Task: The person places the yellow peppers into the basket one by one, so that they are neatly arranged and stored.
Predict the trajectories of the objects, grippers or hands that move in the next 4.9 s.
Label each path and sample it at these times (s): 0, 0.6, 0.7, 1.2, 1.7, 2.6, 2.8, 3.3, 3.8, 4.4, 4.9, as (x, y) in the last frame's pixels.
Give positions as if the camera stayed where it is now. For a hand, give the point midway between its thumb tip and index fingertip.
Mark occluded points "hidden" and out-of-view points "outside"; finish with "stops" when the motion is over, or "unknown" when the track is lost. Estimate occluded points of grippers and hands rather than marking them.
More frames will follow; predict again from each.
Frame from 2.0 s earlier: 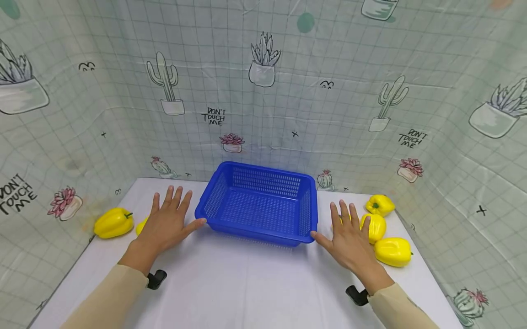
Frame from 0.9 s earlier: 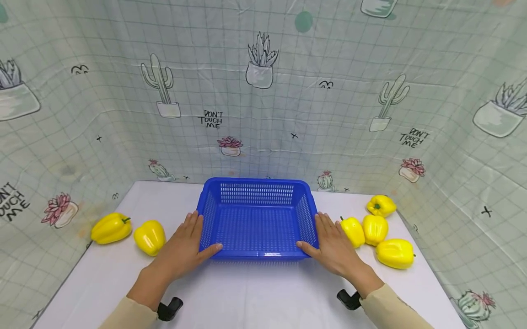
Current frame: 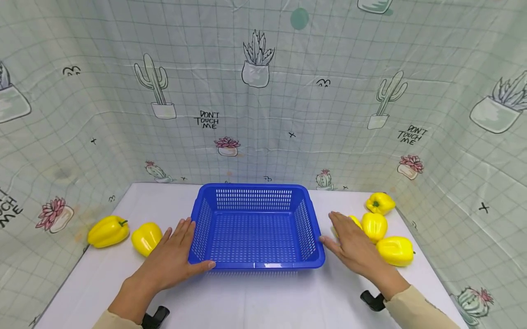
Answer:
yellow bell pepper: (350, 228) (350, 228) (350, 228) (347, 231) (345, 227) (330, 208) (324, 202) (295, 189) (265, 191) (245, 195) (232, 202)
right hand: (326, 225) (352, 226) (351, 227) (351, 229) (346, 227) (331, 209) (326, 204) (298, 192) (269, 192) (248, 197) (234, 205)

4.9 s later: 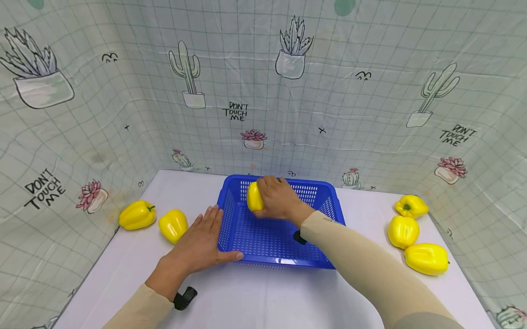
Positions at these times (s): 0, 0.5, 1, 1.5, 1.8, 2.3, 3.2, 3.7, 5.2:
yellow bell pepper: (257, 196) (250, 205) stops
yellow bell pepper: (427, 259) (427, 259) (427, 259) (427, 259) (427, 259) (427, 259) (427, 259) (427, 259) (417, 254)
right hand: (258, 199) (252, 206) (252, 208) (251, 208) (252, 209) (265, 200) (340, 196) (395, 222) (418, 253)

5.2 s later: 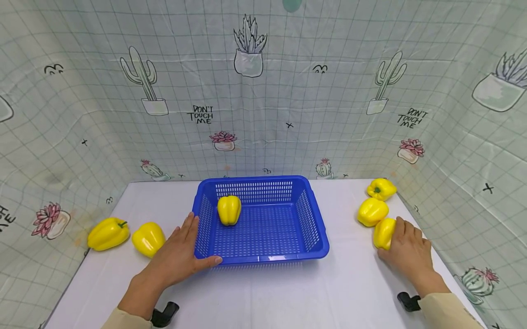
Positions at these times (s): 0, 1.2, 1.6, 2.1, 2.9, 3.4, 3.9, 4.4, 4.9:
yellow bell pepper: (387, 234) (384, 232) (377, 226) (360, 213) (322, 192) (287, 188) (261, 189) (256, 201) (255, 205)
right hand: (389, 233) (384, 233) (380, 229) (362, 214) (323, 193) (288, 189) (263, 190) (258, 200) (257, 206)

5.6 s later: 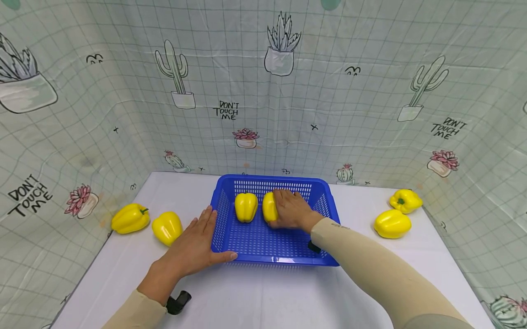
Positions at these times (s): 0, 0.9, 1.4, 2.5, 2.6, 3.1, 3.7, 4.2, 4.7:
yellow bell pepper: (393, 224) (393, 224) (393, 224) (393, 224) (393, 224) (394, 223) (389, 226) (387, 227) (382, 220)
right hand: (273, 209) (278, 208) (287, 197) (376, 201) (380, 207) (392, 219) (386, 227) (383, 228) (379, 220)

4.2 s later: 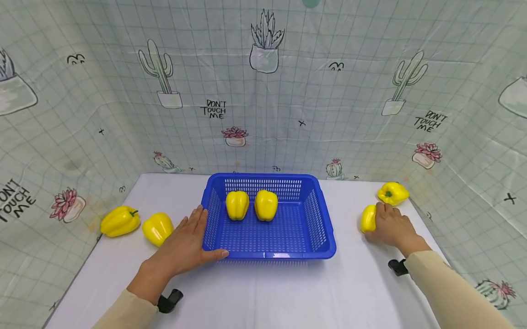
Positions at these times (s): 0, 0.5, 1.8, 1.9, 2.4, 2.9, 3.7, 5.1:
yellow bell pepper: (371, 218) (367, 213) (352, 201) (350, 199) (329, 178) (298, 189) (292, 200) (291, 205)
right hand: (372, 221) (367, 213) (352, 202) (350, 199) (330, 178) (299, 190) (293, 201) (292, 203)

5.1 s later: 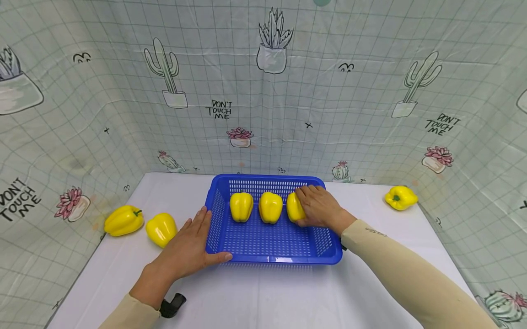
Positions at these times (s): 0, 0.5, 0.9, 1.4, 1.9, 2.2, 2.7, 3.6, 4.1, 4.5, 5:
yellow bell pepper: (401, 198) (401, 198) (401, 198) (401, 198) (401, 198) (401, 198) (401, 198) (401, 198) (390, 199) (380, 198) (369, 200)
right hand: (297, 206) (298, 208) (298, 208) (296, 206) (304, 193) (325, 182) (365, 187) (392, 194) (393, 194) (382, 196) (370, 198)

